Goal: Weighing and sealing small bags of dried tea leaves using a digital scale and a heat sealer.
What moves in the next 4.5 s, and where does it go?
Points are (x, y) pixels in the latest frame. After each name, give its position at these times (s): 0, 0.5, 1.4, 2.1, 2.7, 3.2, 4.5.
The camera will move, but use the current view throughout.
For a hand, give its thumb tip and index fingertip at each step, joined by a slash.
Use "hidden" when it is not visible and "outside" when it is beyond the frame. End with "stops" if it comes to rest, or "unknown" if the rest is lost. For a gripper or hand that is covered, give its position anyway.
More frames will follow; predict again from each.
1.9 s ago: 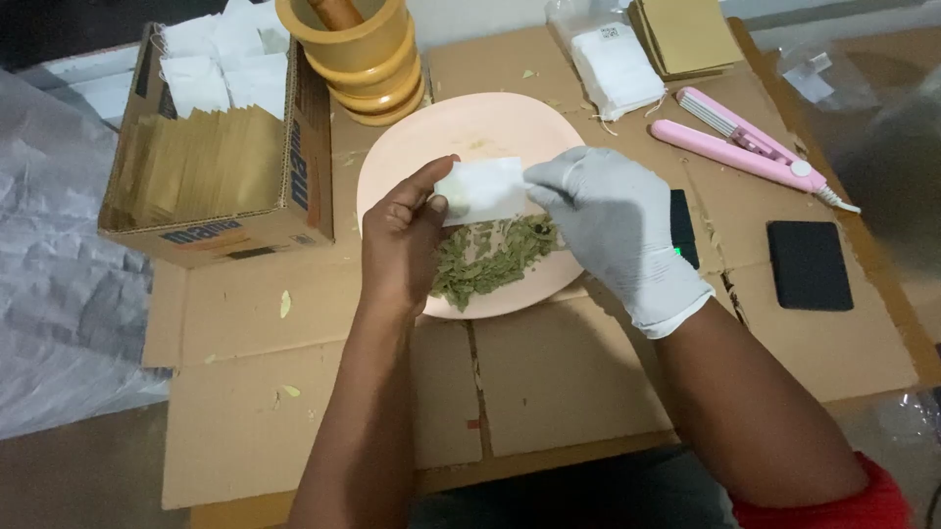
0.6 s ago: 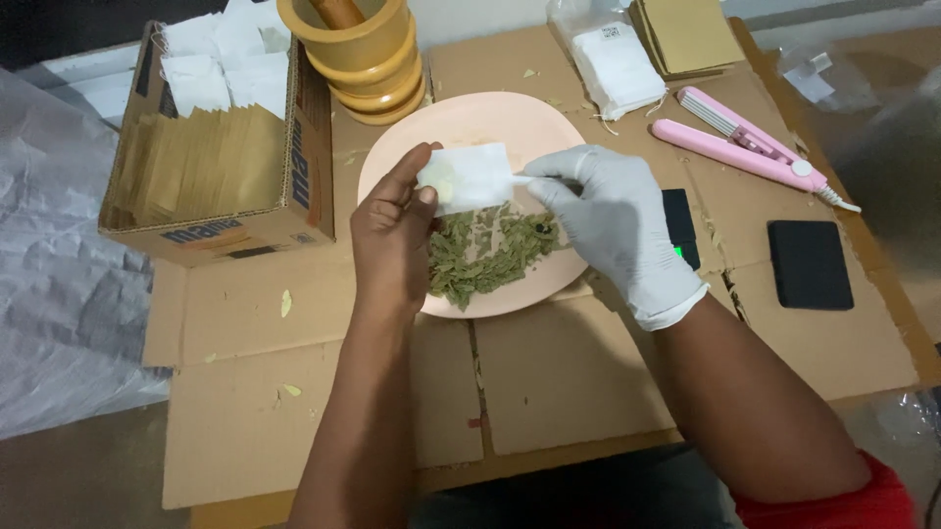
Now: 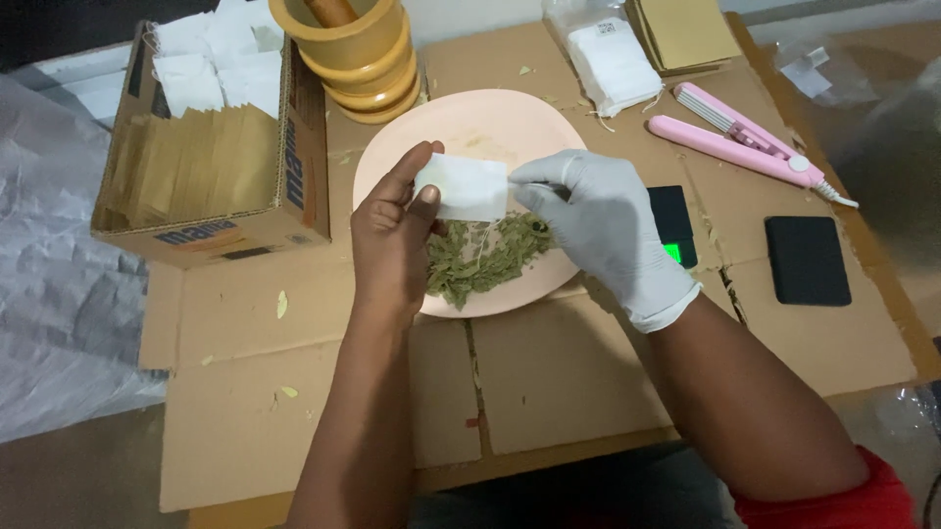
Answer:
small white tea bag: (465, 187) (446, 170) (417, 189) (432, 185) (497, 186) (501, 192) (692, 173)
white plastic spoon: (515, 175) (514, 170) (512, 176) (525, 210) stops
left hand: (433, 189)/(424, 148) (411, 188)/(397, 151) (434, 215)/(397, 134) (461, 207)/(411, 130) (495, 201)/(483, 158) (476, 203)/(485, 190) (490, 211)/(496, 194)
right hand: (523, 190)/(510, 175) (537, 176)/(529, 161) (544, 179)/(529, 170) (523, 200)/(519, 187) (529, 170)/(529, 131) (522, 172)/(522, 129) (709, 146)/(717, 95)

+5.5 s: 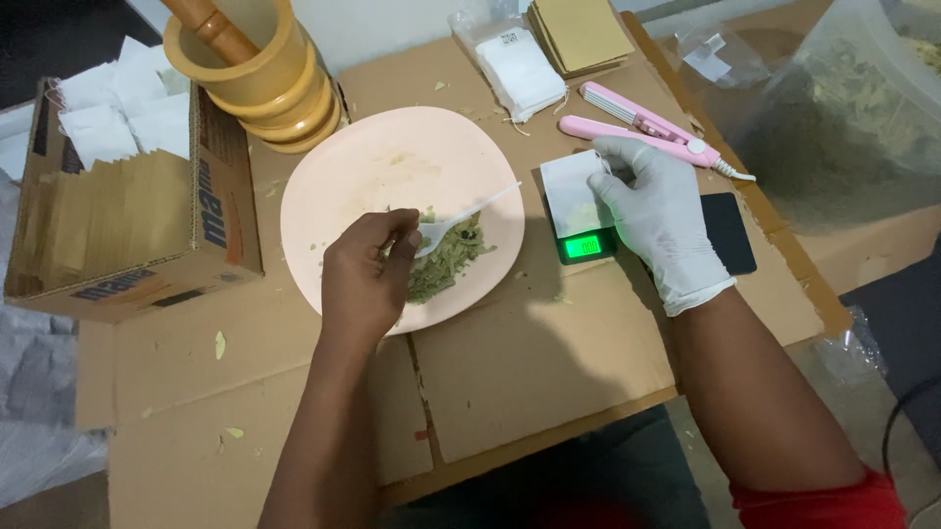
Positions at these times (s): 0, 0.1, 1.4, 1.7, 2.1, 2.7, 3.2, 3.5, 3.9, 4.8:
small white tea bag: (575, 193) (575, 193) (575, 195) (575, 195) (575, 195) (575, 195) (575, 195) (575, 195) (574, 195) (399, 203)
left hand: (410, 234)/(413, 213) (410, 232)/(414, 211) (409, 231)/(414, 212) (409, 231)/(413, 209) (410, 231)/(414, 210) (410, 234)/(413, 214) (412, 233)/(415, 213) (410, 232)/(413, 212) (411, 231)/(415, 211) (421, 236)/(386, 184)
right hand: (581, 179)/(586, 136) (583, 183)/(590, 143) (605, 157)/(609, 125) (603, 160)/(606, 131) (601, 160)/(603, 132) (590, 155)/(580, 134) (589, 156)/(582, 133) (589, 155)/(581, 135) (585, 159)/(579, 135) (417, 169)/(408, 143)

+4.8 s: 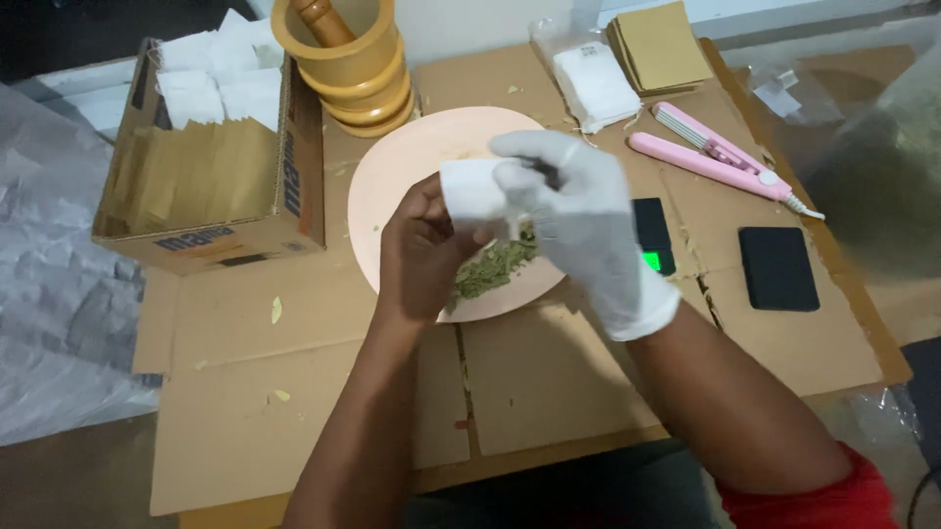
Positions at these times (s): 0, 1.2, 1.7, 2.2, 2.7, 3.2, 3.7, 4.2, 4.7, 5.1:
small white tea bag: (476, 195) (443, 209) (466, 216) (464, 213) (426, 183) (456, 183) (505, 182) (645, 208) stops
white plastic spoon: hidden (527, 171) (513, 180) (513, 172) (534, 167) (510, 236) stops
left hand: (495, 230)/(464, 176) (426, 211)/(429, 214) (443, 224)/(450, 230) (440, 218)/(427, 239) (407, 194)/(423, 189) (430, 205)/(438, 196) (473, 204)/(471, 169) (466, 214)/(468, 190) stops
right hand: (505, 164)/(500, 138) (542, 174)/(545, 173) (571, 164)/(532, 189) (541, 159)/(532, 177) (546, 168)/(540, 172) (501, 188)/(495, 156) (517, 175)/(513, 162) (669, 186)/(681, 214) (668, 190)/(664, 181) (681, 179)/(678, 168)

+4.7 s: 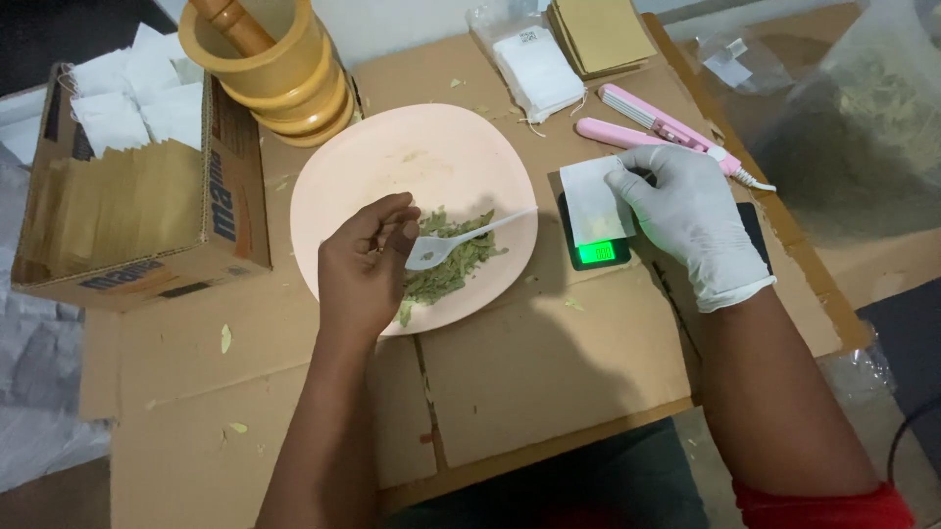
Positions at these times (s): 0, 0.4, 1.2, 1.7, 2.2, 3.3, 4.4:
small white tea bag: (595, 200) (593, 202) (593, 202) (593, 202) (593, 202) (593, 202) (450, 221)
left hand: (412, 224)/(410, 197) (412, 223)/(410, 197) (413, 222)/(408, 198) (411, 224)/(409, 199) (413, 225)/(410, 199) (414, 226)/(413, 201) (441, 228)/(426, 196)
right hand: (616, 175)/(612, 166) (627, 163)/(625, 151) (634, 149)/(636, 133) (634, 147)/(637, 132) (638, 145)/(638, 132) (623, 155)/(623, 135) (462, 193)/(450, 164)

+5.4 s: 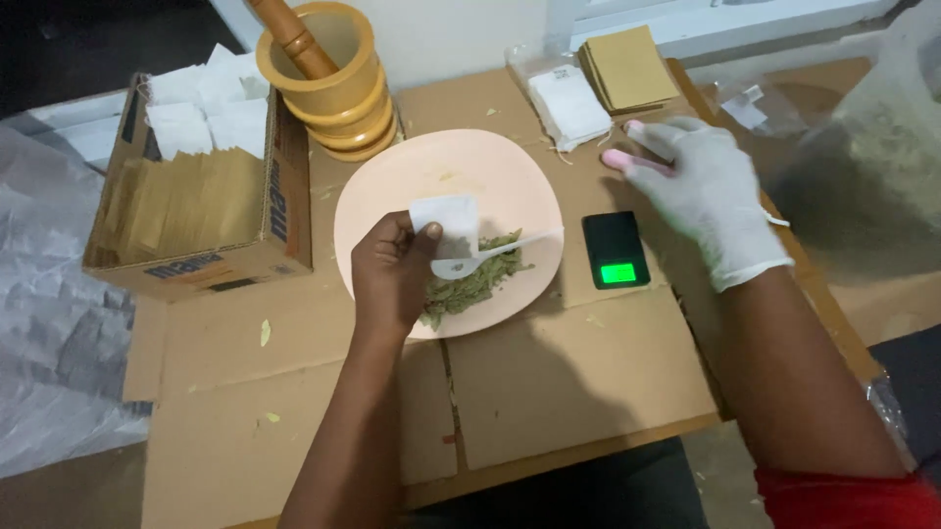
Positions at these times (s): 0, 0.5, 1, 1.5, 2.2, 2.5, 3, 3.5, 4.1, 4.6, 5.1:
small white tea bag: (445, 226) (450, 228) (447, 231) (448, 233) (453, 240) stops
pink heat sealer: (651, 157) (678, 166) (682, 167) (541, 194) (497, 214) stops
left hand: (431, 229)/(435, 223) (440, 232)/(441, 224) (433, 232)/(432, 224) (435, 233)/(439, 235) (432, 228)/(443, 226) (438, 231)/(447, 231) stops
right hand: (624, 163)/(630, 129) (665, 188)/(688, 184) (665, 192)/(686, 181) (547, 225)/(550, 202) (500, 239)/(487, 196) (502, 237)/(489, 200) (506, 236)/(493, 205) (503, 231)/(498, 214) (504, 229)/(505, 221) stops

